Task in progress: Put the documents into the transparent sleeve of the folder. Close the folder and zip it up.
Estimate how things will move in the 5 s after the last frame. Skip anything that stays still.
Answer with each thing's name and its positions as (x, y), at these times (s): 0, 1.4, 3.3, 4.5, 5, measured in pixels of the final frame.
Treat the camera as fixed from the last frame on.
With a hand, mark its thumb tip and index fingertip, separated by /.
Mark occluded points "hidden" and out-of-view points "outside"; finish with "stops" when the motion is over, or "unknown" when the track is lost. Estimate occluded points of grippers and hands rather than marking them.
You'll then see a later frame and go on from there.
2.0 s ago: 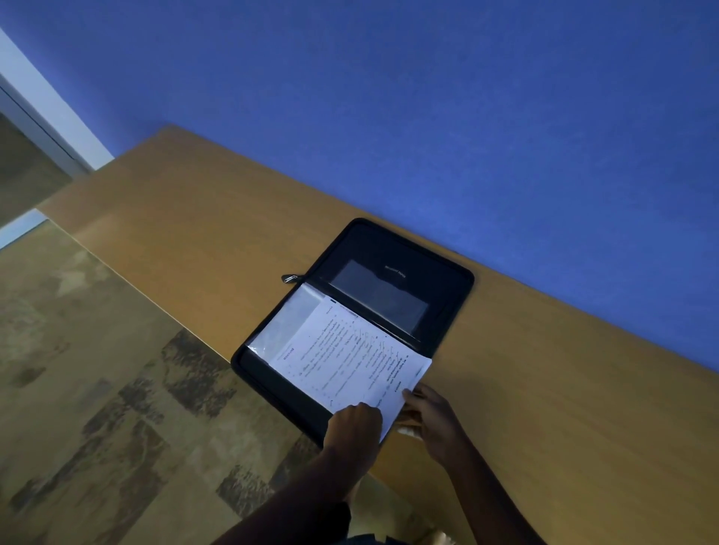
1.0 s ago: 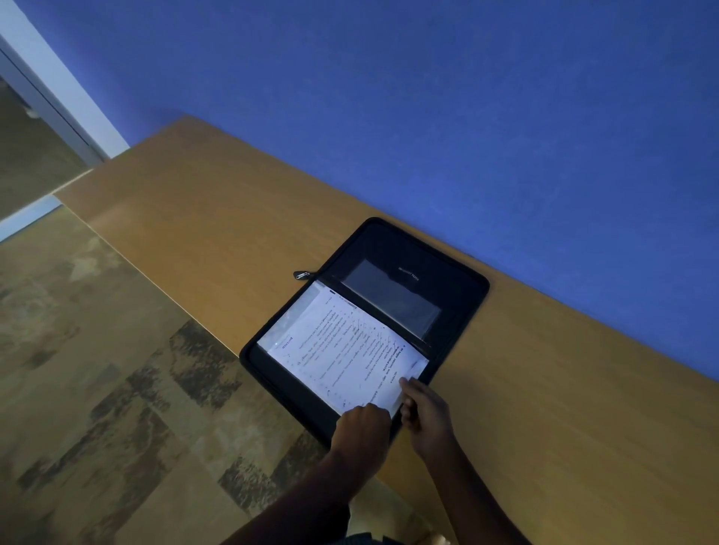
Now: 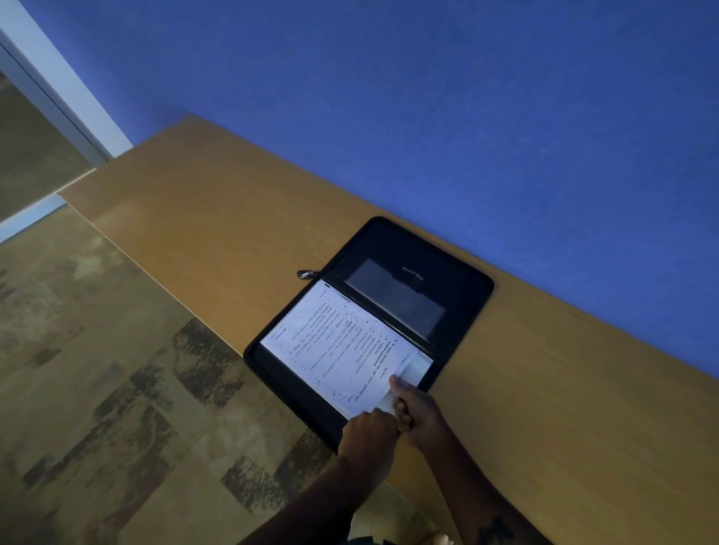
black zippered portfolio folder: (372, 325) hidden (441, 374) (466, 379) (520, 414)
printed white paper documents: (338, 347) (487, 412) stops

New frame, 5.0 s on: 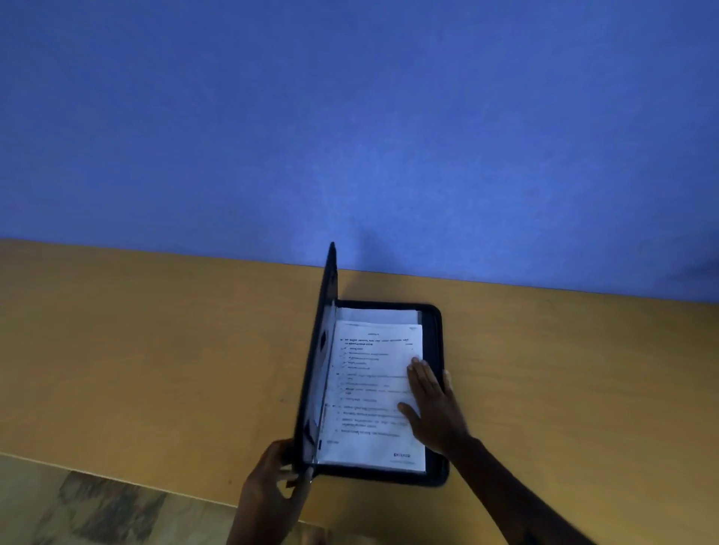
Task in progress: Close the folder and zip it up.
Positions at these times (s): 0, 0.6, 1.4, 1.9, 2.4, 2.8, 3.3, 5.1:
black zippered portfolio folder: (359, 388) (384, 386) (379, 390) (377, 390) (374, 391) (371, 392) (374, 393) (383, 389)
left hand: (308, 477)/(306, 450) (375, 494)/(375, 467) (297, 489)/(300, 459) (298, 480)/(303, 477) (304, 479)/(307, 476) (302, 478)/(304, 479) (303, 477)/(294, 481) unknown
right hand: (405, 398)/(415, 361) (434, 441)/(440, 419) (341, 506)/(346, 501) (298, 493)/(299, 499) (303, 485)/(311, 491) (298, 481)/(311, 501) (330, 482)/(336, 490) (457, 364)/(454, 369)

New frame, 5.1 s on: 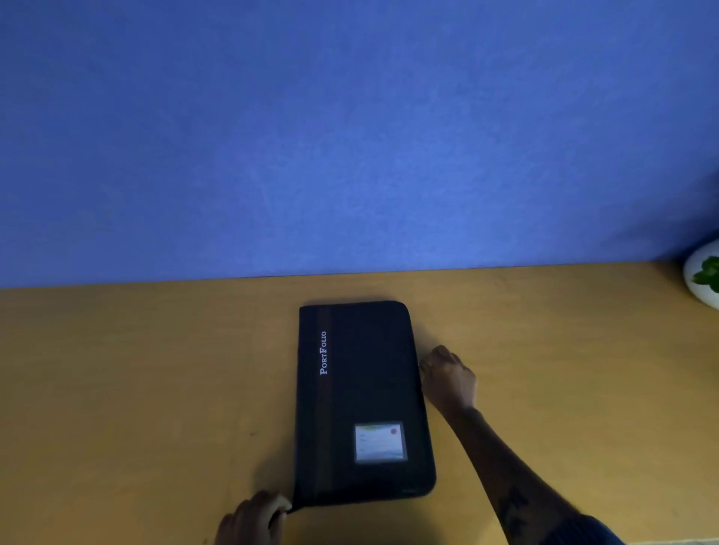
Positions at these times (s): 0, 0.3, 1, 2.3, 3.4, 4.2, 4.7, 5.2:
black zippered portfolio folder: (362, 401) (368, 392) (378, 385) (376, 418) (358, 403) (358, 416) (355, 428) (337, 433)
right hand: (432, 361)/(429, 366) (430, 342)/(428, 351) (429, 343)/(425, 351) (457, 368)/(453, 368) (370, 306)/(361, 312) (399, 334)/(392, 330) (407, 457)/(429, 446) (404, 454)/(412, 447)

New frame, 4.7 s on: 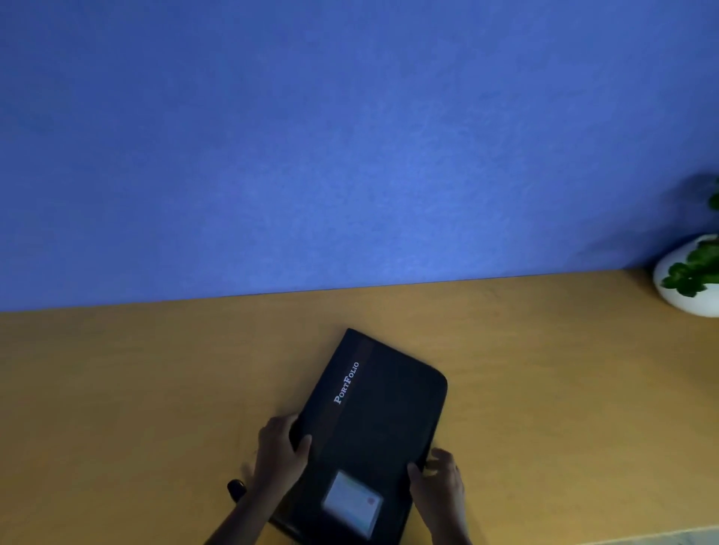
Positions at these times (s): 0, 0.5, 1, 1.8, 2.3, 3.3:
black zippered portfolio folder: (362, 438) (345, 443) (241, 430) (138, 381) (137, 377) (133, 365)
left hand: (308, 438)/(297, 419) (302, 422)/(298, 441) (206, 409)/(217, 422) (92, 376)/(119, 400) (102, 372)/(118, 397) (211, 335)/(169, 302)
right hand: (411, 466)/(431, 454) (408, 463)/(416, 456) (334, 423)/(332, 396) (220, 384)/(224, 357) (216, 376)/(216, 354) (346, 282)/(371, 262)

